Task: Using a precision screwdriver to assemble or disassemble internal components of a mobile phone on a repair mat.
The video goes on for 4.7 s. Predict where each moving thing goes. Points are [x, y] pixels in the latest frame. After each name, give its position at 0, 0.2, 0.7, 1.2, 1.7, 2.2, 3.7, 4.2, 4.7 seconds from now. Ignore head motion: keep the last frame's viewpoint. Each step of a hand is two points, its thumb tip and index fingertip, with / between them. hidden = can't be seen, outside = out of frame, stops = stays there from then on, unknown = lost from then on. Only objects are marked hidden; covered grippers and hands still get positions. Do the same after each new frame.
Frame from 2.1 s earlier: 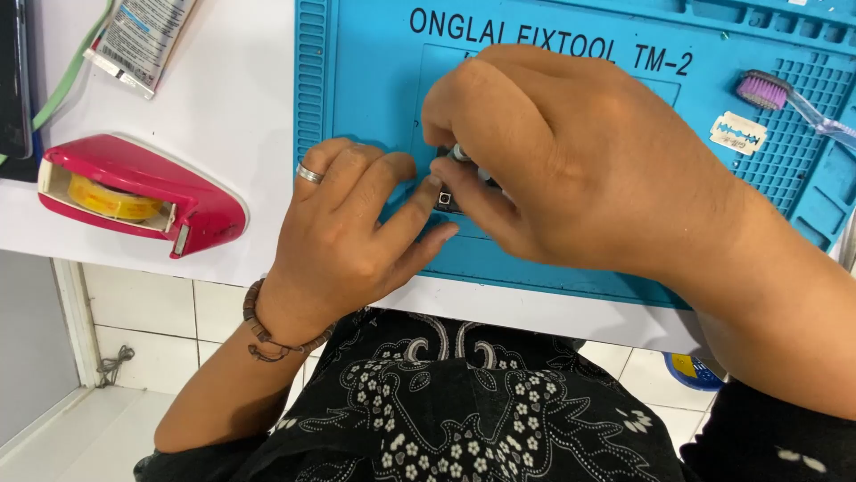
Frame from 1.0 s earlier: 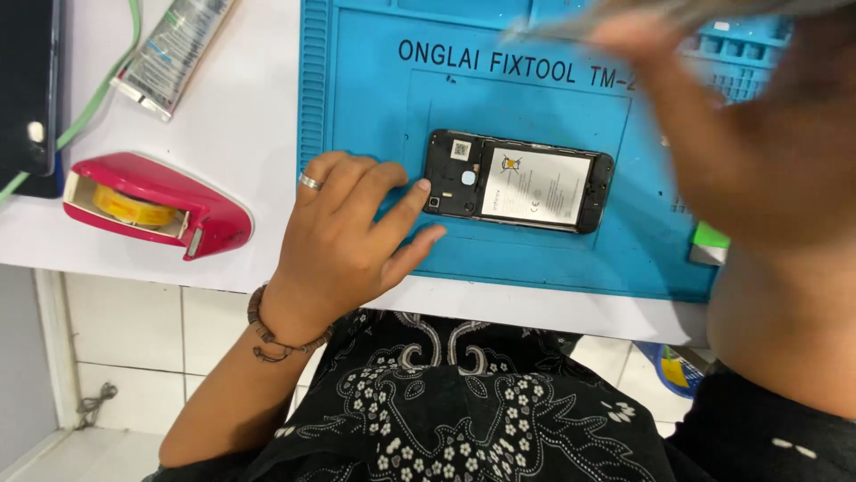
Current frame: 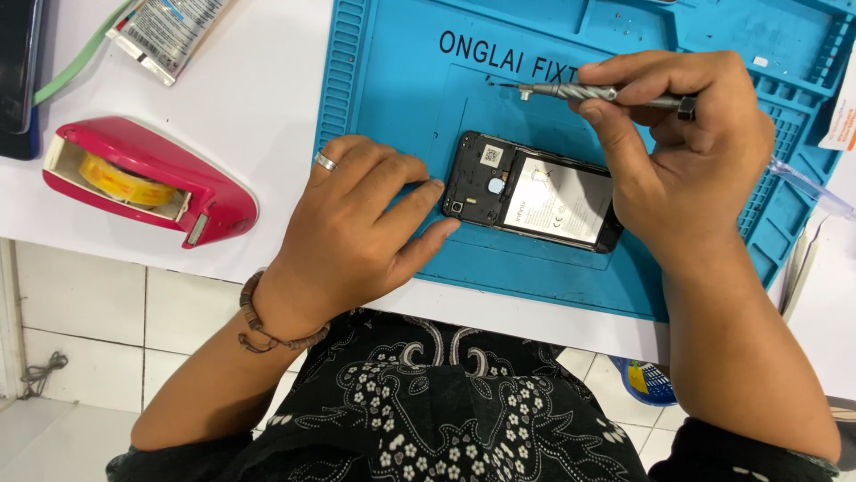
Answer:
silver precision screwdriver: [598, 94] [597, 93] [671, 144] [707, 161] [632, 125] [596, 127] stops
double-edge razor blade: hidden hidden hidden hidden hidden [725, 163] [674, 168] [669, 174] [666, 175]
tiny screw: hidden hidden [538, 163] [591, 195] hidden hidden hidden hidden hidden
left hand: [457, 218]/[433, 192] [457, 217]/[434, 191] [487, 222]/[483, 170] [606, 214]/[605, 198] [717, 129]/[644, 155] [643, 113]/[596, 141] [646, 173]/[643, 176] [647, 180]/[642, 185] [647, 180]/[642, 185]
right hand: [584, 92]/[636, 97] [582, 94]/[634, 95] [690, 153]/[758, 135] [727, 175]/[801, 156] [630, 129]/[654, 142] [716, 172]/[753, 159] [653, 185]/[666, 178] [646, 192]/[665, 184] [644, 194]/[661, 185]

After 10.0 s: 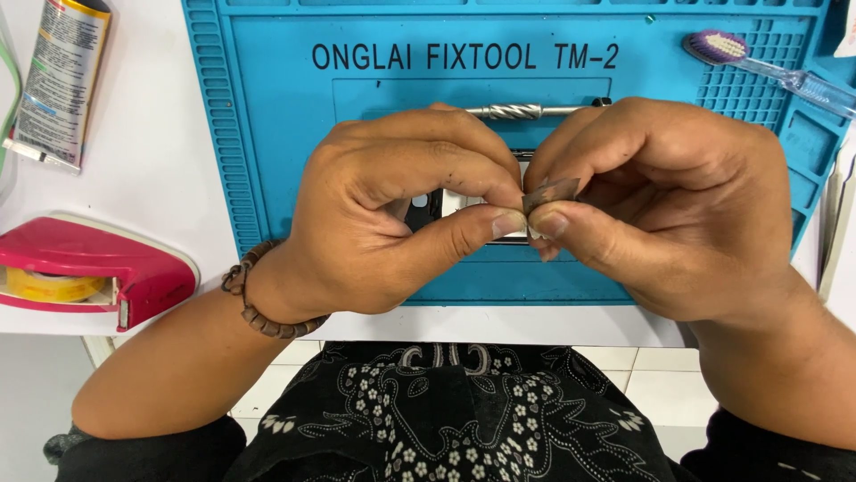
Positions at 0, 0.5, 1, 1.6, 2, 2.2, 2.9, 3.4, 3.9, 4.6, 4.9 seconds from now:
double-edge razor blade: [548, 195] [552, 196] [546, 198] [552, 195] [550, 200] [547, 202] [548, 197] [552, 196] [554, 195] [564, 191] [627, 142]
tiny screw: hidden hidden hidden hidden hidden hidden hidden [528, 225] [529, 224] [534, 216] [522, 203]
left hand: [520, 221]/[517, 217] [520, 225]/[519, 225] [524, 222]/[517, 219] [521, 228]/[519, 221] [523, 227]/[517, 222] [521, 228]/[519, 221] [524, 226]/[517, 218] [517, 227]/[520, 215] [520, 228]/[518, 219] [520, 227]/[518, 216] [506, 202]/[506, 197]
right hand: [536, 217]/[557, 202] [540, 218]/[562, 204] [537, 219]/[562, 208] [542, 221]/[562, 203] [538, 225]/[565, 211] [539, 229]/[559, 209] [538, 222]/[565, 203] [545, 220]/[562, 206] [543, 221]/[563, 204] [563, 214]/[569, 190] [623, 156]/[650, 134]

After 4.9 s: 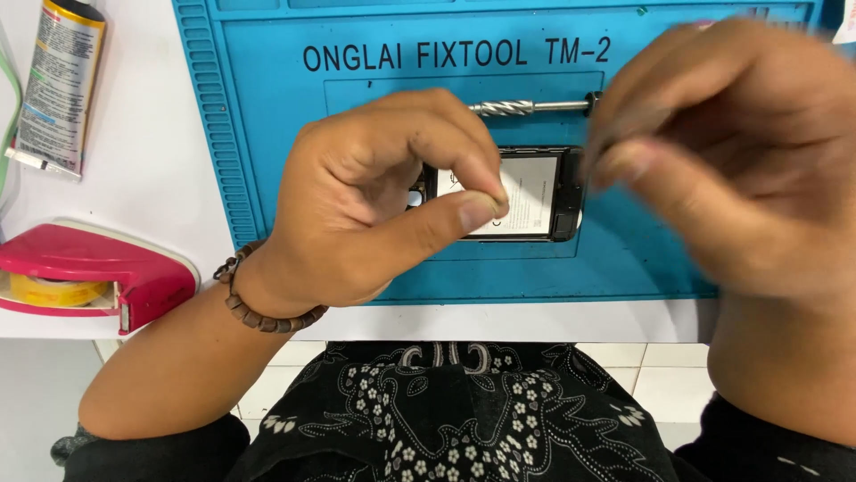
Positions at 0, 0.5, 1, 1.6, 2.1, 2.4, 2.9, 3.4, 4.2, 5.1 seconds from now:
silver precision screwdriver: [515, 107] [515, 107] [515, 107] [619, 134] [612, 125] [619, 107] [636, 104] [572, 200] [323, 288] [307, 315]
double-edge razor blade: [613, 141] [697, 53] outside stops
tiny screw: [504, 204] hidden hidden hidden [443, 172] [489, 115] [502, 119] [487, 139] hidden hidden
left hand: [488, 203]/[488, 199] [459, 187]/[459, 189] [363, 137]/[385, 164] [406, 162]/[417, 167] [423, 177]/[434, 177] [414, 165]/[420, 177] [417, 177]/[420, 194] unknown
right hand: [609, 155]/[635, 132] [766, 5]/[793, 8] [676, 45]/outside [770, 66]/[699, 55] [732, 87]/[680, 41] [727, 91]/[684, 33] [721, 77]/[685, 34] [677, 112]/[644, 75] [364, 213]/[372, 206] [326, 263]/[366, 228]

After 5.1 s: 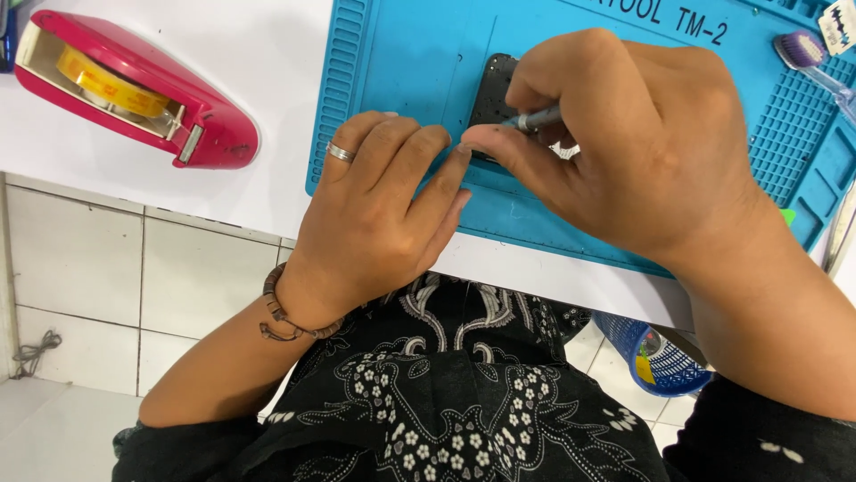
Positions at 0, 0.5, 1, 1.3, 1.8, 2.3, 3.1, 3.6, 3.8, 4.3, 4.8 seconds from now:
silver precision screwdriver: [535, 120] [526, 93] [521, 94] [518, 95] [520, 106] [518, 102] [521, 100] [506, 99] stops
left hand: [467, 185]/[462, 151] [471, 191]/[465, 159] [481, 209]/[473, 174] [483, 197]/[469, 156] [475, 175]/[459, 154] [475, 174]/[460, 152] [477, 176]/[466, 145] stops
right hand: [465, 135]/[538, 97] [475, 103]/[534, 87] unknown

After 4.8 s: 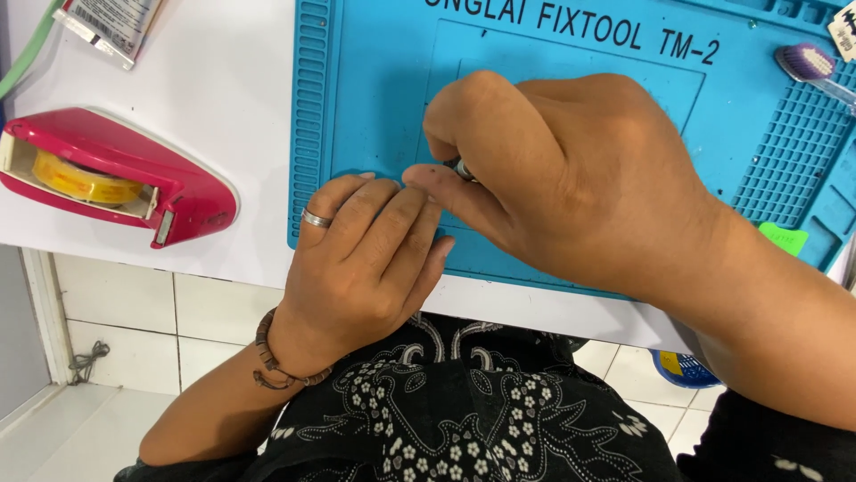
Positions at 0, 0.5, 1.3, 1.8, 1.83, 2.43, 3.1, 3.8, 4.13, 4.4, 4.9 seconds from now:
silver precision screwdriver: [464, 170] [463, 168] [456, 181] [453, 187] [454, 186] hidden hidden hidden hidden hidden hidden
right hand: [421, 155]/[465, 146] [427, 157]/[467, 147] [447, 166]/[465, 150] [420, 190]/[474, 170] [434, 185]/[469, 167] [429, 170]/[473, 177] [439, 173]/[499, 191] [424, 205]/[502, 203] [459, 163]/[494, 204] [424, 207]/[479, 196] [440, 175]/[495, 205]

